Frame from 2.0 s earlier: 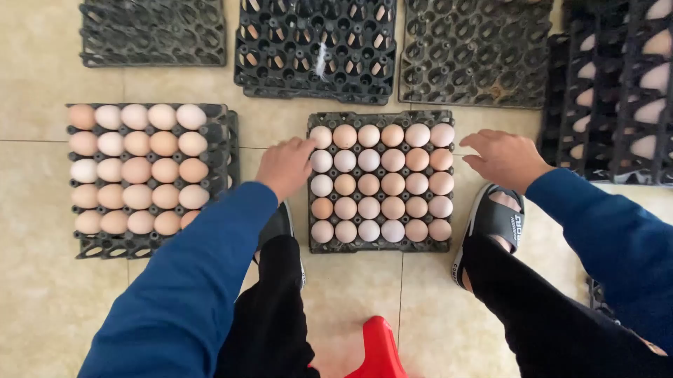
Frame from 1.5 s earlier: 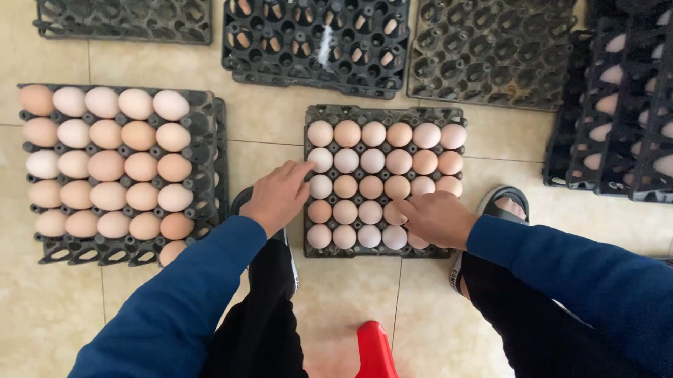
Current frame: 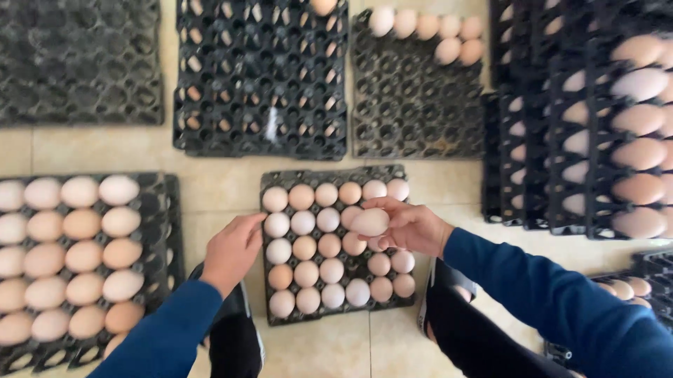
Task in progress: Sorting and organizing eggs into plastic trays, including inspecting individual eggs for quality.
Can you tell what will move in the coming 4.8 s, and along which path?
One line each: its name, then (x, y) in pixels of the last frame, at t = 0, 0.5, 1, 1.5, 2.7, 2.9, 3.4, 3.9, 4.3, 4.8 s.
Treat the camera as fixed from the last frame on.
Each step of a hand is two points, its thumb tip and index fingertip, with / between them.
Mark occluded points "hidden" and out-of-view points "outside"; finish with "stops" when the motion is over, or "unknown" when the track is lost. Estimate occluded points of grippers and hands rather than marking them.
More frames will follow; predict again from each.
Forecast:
pale pink egg: (369, 222) (444, 60) (427, 44) hidden hidden hidden (428, 44) stops
pale cream egg: (401, 233) (401, 233) (401, 233) (401, 233) (412, 236) (419, 232) (432, 236) (428, 209) (426, 204) (430, 210)
left hand: (257, 232)/(265, 218) (231, 240)/(238, 222) (233, 235)/(238, 217) (260, 235)/(261, 213) (259, 249)/(264, 233) (291, 259)/(299, 249) (292, 261)/(298, 258) (277, 224)/(285, 212) (302, 201)/(306, 189) (303, 202)/(310, 186)
right hand: (389, 227)/(361, 205) (438, 71)/(456, 46) (431, 62)/(442, 45) (456, 256)/(451, 244) (424, 239)/(412, 219) (437, 226)/(413, 216) (429, 215)/(421, 223) (409, 193)/(405, 184) (404, 187)/(398, 179) (408, 191)/(403, 187)

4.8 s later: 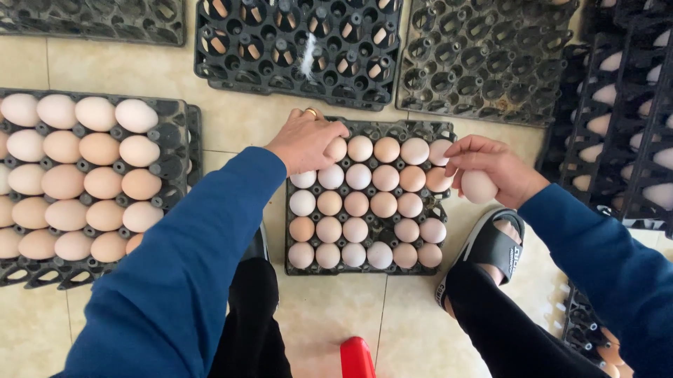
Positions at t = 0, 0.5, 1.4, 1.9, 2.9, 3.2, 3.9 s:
pale cream egg: (478, 186) (465, 189) (431, 156) (430, 141) outside outside outside
beige egg with dark marks: (334, 148) (325, 131) (312, 132) (313, 132) (284, 136) (302, 123) (294, 130)
left hand: (332, 158)/(340, 142) (319, 125)/(333, 110) (308, 127)/(316, 111) (318, 152)/(319, 112) (287, 149)/(303, 120) (306, 143)/(312, 113) (314, 159)/(311, 114)
right hand: (454, 161)/(447, 154) (437, 166)/(428, 160) (445, 167)/(416, 138) (431, 156)/(424, 123) outside (433, 79)/(436, 56) (314, 135)/(307, 109)

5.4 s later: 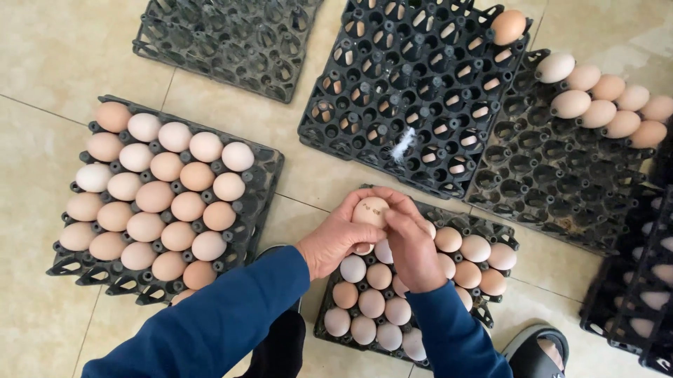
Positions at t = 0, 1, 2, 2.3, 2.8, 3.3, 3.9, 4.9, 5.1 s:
left hand: (383, 237)/(380, 198) (383, 234)/(384, 192) (386, 231)/(385, 192) (388, 230)/(387, 190) (385, 227)/(384, 184) (375, 241)/(382, 197) stops
right hand: (390, 214)/(379, 191) (384, 217)/(378, 189) (379, 216)/(374, 193) (380, 208)/(377, 192) (392, 218)/(389, 187) (382, 215)/(378, 198) (375, 226)/(377, 202) (382, 220)/(377, 197) (384, 208)/(377, 193)

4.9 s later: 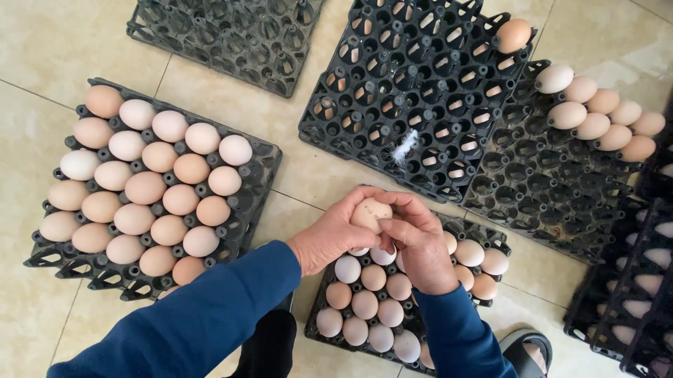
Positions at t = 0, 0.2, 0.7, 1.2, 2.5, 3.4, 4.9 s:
beige egg with dark marks: (371, 216) (370, 215) (374, 203) (422, 155) (488, 47) hidden hidden
left hand: (375, 242)/(390, 199) (376, 241)/(389, 199) (371, 222)/(374, 150) (373, 210)/(361, 135) (325, 253)/(330, 260) (352, 282)/(346, 262) (373, 234)/(367, 211)
right hand: (384, 223)/(380, 199) (386, 211)/(380, 195) (371, 222)/(382, 183) (407, 171)/(433, 133) (545, 314)/(532, 313) (413, 245)/(408, 229) (395, 269)/(386, 250)

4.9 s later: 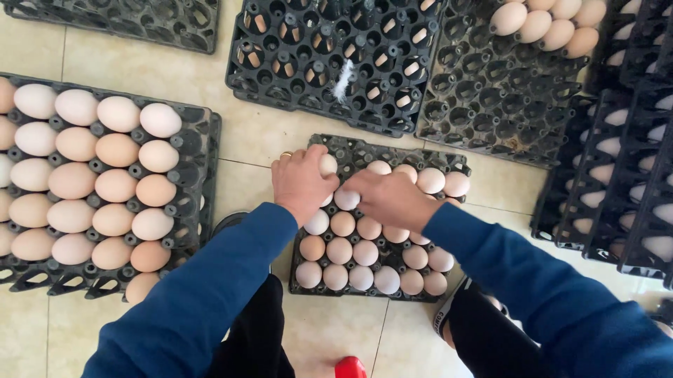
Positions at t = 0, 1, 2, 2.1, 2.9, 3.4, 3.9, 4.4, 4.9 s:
light beige egg: (325, 165) (316, 221) (318, 219) (317, 219) (317, 219) (314, 219) (314, 220) (293, 194) (292, 170)
white egg with a spot: (347, 196) (337, 183) (337, 181) (337, 178) (337, 180) (336, 180) (335, 180) (353, 171) (348, 165)
left hand: (332, 176)/(322, 155) (339, 200)/(333, 165) (346, 193)/(338, 163) (346, 192)/(337, 163) (344, 189)/(336, 164) (342, 193)/(332, 163) (341, 192)/(331, 165) (285, 156)/(295, 153) (281, 158)/(299, 148)
right hand: (360, 205)/(347, 188) (351, 189)/(333, 164) (343, 178)/(329, 161) (342, 185)/(329, 160) (346, 172)/(331, 160) (348, 173)/(333, 161) (341, 165)/(327, 159) (357, 150)/(341, 152) (354, 149)/(341, 155)

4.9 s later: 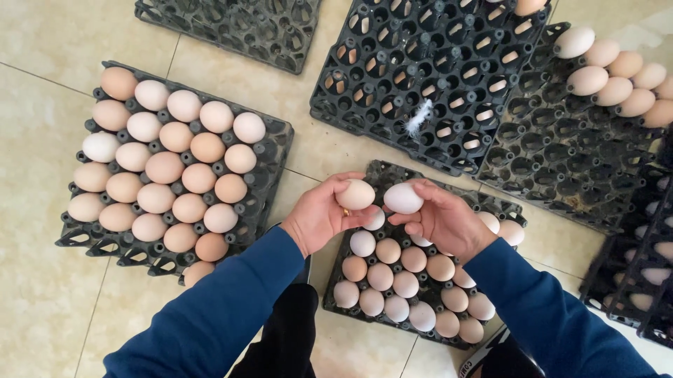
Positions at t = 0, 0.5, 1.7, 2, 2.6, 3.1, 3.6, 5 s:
light beige egg: (354, 194) (348, 192) (320, 160) (342, 169) outside hidden hidden hidden
white egg with a spot: (404, 197) (405, 196) (520, 33) (512, 41) (512, 41) (512, 41) hidden hidden
pinkish beige egg: (380, 276) (380, 276) (380, 276) (380, 276) (380, 276) (380, 276) (380, 276) (379, 247)
left hand: (346, 182)/(362, 174) (339, 175)/(350, 174) (307, 149)/(326, 142) (331, 156)/(342, 135) (325, 153)/(335, 148) (334, 199)/(334, 186) (353, 243)/(358, 228) (373, 263)/(378, 233)
right hand: (416, 185)/(401, 188) (418, 180)/(394, 178) (514, 44)/(524, 13) (391, 152)/(369, 117) outside (515, 38)/(535, 46) (629, 357)/(621, 323) (471, 293)/(469, 274)

